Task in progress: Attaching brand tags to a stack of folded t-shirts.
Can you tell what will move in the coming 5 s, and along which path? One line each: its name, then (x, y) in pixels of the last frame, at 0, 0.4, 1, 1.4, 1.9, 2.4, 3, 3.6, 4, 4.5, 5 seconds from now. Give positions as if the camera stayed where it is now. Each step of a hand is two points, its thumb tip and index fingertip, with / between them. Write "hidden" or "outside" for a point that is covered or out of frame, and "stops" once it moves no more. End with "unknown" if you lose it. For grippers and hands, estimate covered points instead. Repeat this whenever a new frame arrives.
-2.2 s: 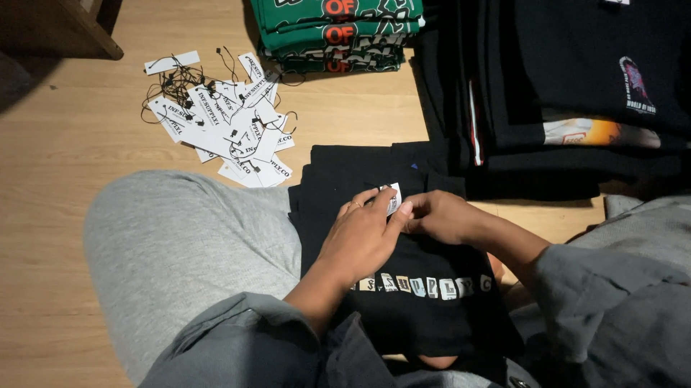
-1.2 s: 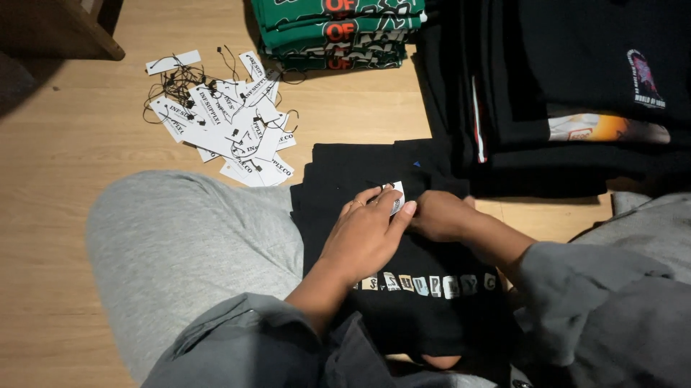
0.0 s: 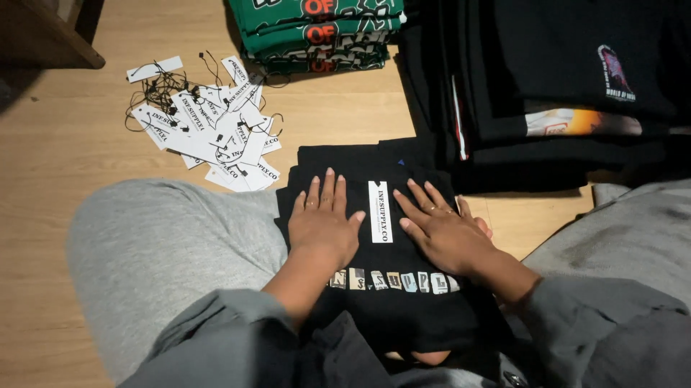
black t-shirt with collage lettering: (389, 260) (390, 260) (389, 260) (389, 260) (389, 260) (389, 259) (388, 259) (391, 259) (392, 259) (390, 251) (381, 219)
white brand hang tag: (380, 212) (380, 212) (380, 212) (380, 212) (380, 212) (379, 211) (378, 211) (381, 212) (387, 208) (383, 205) (372, 174)
left hand: (358, 210)/(339, 185) (311, 200)/(291, 166) (305, 194)/(273, 188) (303, 182)/(260, 184) (307, 186)/(290, 183) (308, 202)/(292, 181) (293, 202)/(296, 185) (307, 201)/(298, 183) (312, 179)/(304, 182) (321, 194)/(292, 182) (306, 177)/(292, 146)
right hand: (402, 222)/(395, 197) (439, 220)/(435, 188) (437, 219)/(457, 204) (441, 208)/(453, 200) (441, 209)/(439, 195) (414, 199)/(432, 178) (413, 214)/(423, 185) (429, 213)/(431, 192) (439, 200)/(444, 180) (413, 194)/(433, 193) (414, 204)/(445, 178)

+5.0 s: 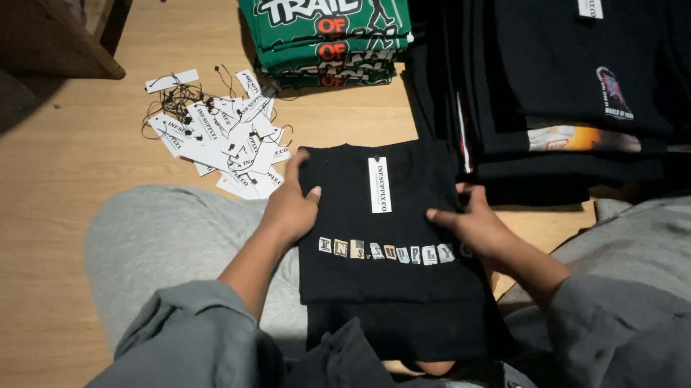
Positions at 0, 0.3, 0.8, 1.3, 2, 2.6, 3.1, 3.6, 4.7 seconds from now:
black t-shirt with collage lettering: (387, 230) (388, 230) (377, 207) (552, 56) (588, 52) (612, 42) stops
white brand hang tag: (379, 185) (381, 186) (369, 157) outside outside outside stops
black t-shirt with white INF.SUPPLY.CO print: (394, 329) (394, 329) (394, 329) (394, 329) (394, 329) (394, 329) (394, 329) (395, 259) (405, 262)
left hand: (315, 187)/(302, 157) (313, 190)/(319, 179) (301, 174)/(305, 141) outside (542, 49)/(510, 5) (392, 183)/(365, 150) (400, 245)/(374, 202) (345, 227)/(318, 189) (332, 234)/(322, 208)
right hand: (419, 215)/(449, 191) (429, 220)/(443, 192) (419, 195)/(414, 152) (637, 37)/outside (641, 77)/(643, 54) (466, 182)/(441, 154) (412, 253)/(400, 225) (429, 243)/(437, 209) (446, 250)/(443, 221)

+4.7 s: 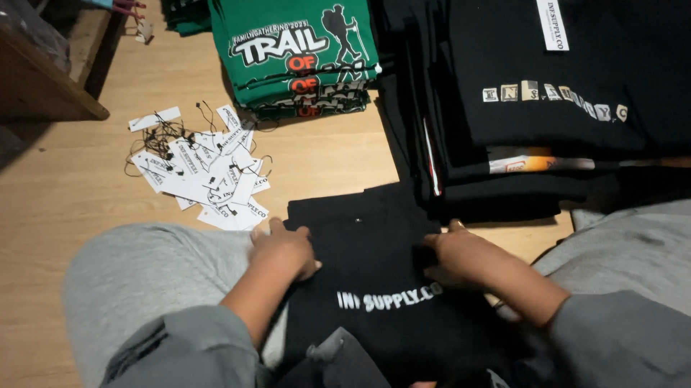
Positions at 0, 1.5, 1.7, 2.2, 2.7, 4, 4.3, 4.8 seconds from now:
white brand hang tag: hidden (289, 196) (291, 217) (292, 218) (292, 217) (298, 222) stops
left hand: (311, 262)/(302, 236) (376, 260)/(375, 238) (391, 276)/(394, 261) (367, 272)/(374, 252) (374, 275)/(369, 281) (367, 265)/(360, 269) (372, 274)/(371, 278) (363, 255)/(361, 261)
right hand: (423, 273)/(420, 244) (385, 287)/(376, 261) (389, 275)/(380, 230) (384, 269)/(386, 267) (382, 276)/(376, 254) (383, 278)/(387, 278) (386, 275)/(389, 275) (382, 271)/(384, 273)

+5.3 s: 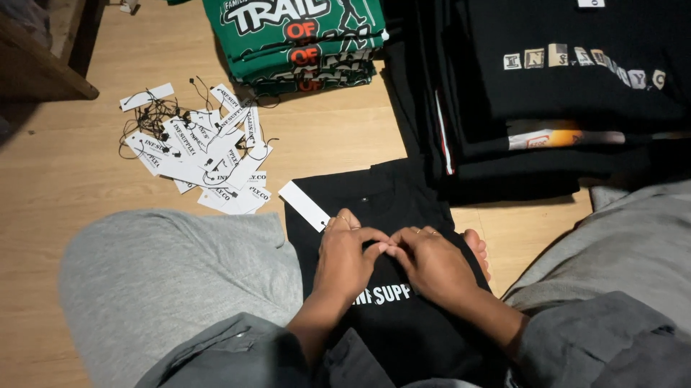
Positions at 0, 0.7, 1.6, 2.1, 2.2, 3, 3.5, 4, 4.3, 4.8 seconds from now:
white brand hang tag: (304, 206) (300, 203) (301, 204) (300, 205) (300, 205) (299, 204) (298, 205) (291, 214) (281, 220) (280, 222)
left hand: (383, 243)/(386, 243) (364, 225)/(364, 227) (365, 230)/(367, 236) (361, 235)/(366, 238) (360, 233)/(364, 236) (360, 235)/(362, 239) (357, 230)/(359, 233) (356, 222)/(356, 224) stops
right hand: (395, 252)/(395, 254) (394, 254)/(390, 242) (395, 255)/(383, 219) (395, 257)/(382, 209) (396, 260)/(375, 208) (370, 202)/(362, 201) (365, 190)/(367, 191) (369, 212)/(365, 191) (371, 224)/(373, 204) (367, 226)/(370, 205)

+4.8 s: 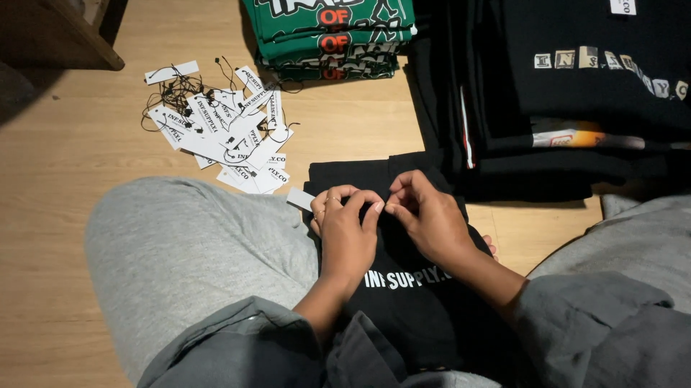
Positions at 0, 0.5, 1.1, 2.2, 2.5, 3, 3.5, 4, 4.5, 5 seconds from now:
white brand hang tag: (303, 200) (302, 201) (307, 201) (308, 203) (307, 203) (312, 204) (313, 205) (312, 206) (323, 215) (355, 200)
left hand: (378, 205)/(378, 204) (378, 207)/(378, 206) (379, 208)/(379, 207) (384, 216)/(386, 212) (385, 216)/(386, 214) (384, 217)/(389, 215) (387, 218)/(387, 214) (381, 216)/(383, 216) (382, 216)/(383, 210) (340, 195)/(316, 183)
right hand: (389, 211)/(393, 191) (389, 209)/(393, 191) (392, 214)/(394, 202) (392, 215)/(393, 211) (391, 216)/(392, 213) (394, 217)/(394, 217) (392, 218)/(393, 218) (420, 198)/(415, 196) (452, 182)/(449, 187) (412, 219)/(411, 207)

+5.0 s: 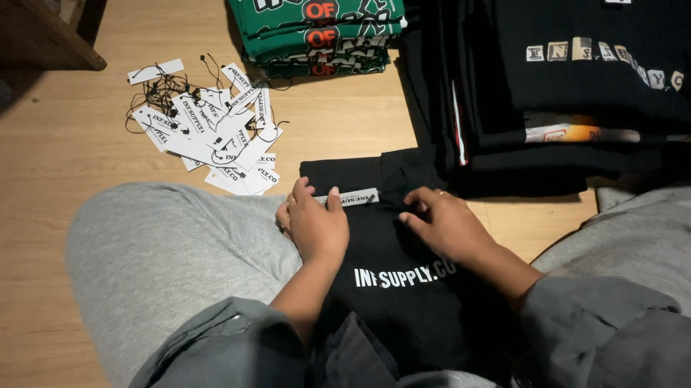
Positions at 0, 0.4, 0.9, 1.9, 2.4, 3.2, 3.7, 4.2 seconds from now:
white brand hang tag: (348, 198) (351, 196) (352, 193) (366, 194) stops
left hand: (332, 194)/(307, 182) (330, 190)/(292, 180) (334, 193)/(329, 177) (370, 208)/(351, 189) (366, 208)/(353, 196) (368, 205)/(353, 195) stops
right hand: (405, 217)/(405, 205) (401, 240)/(402, 200) (400, 236)/(407, 196) (413, 223)/(410, 215) (392, 221)/(381, 196) (392, 218)/(385, 207) (378, 216)/(385, 213) (377, 213)/(383, 216)

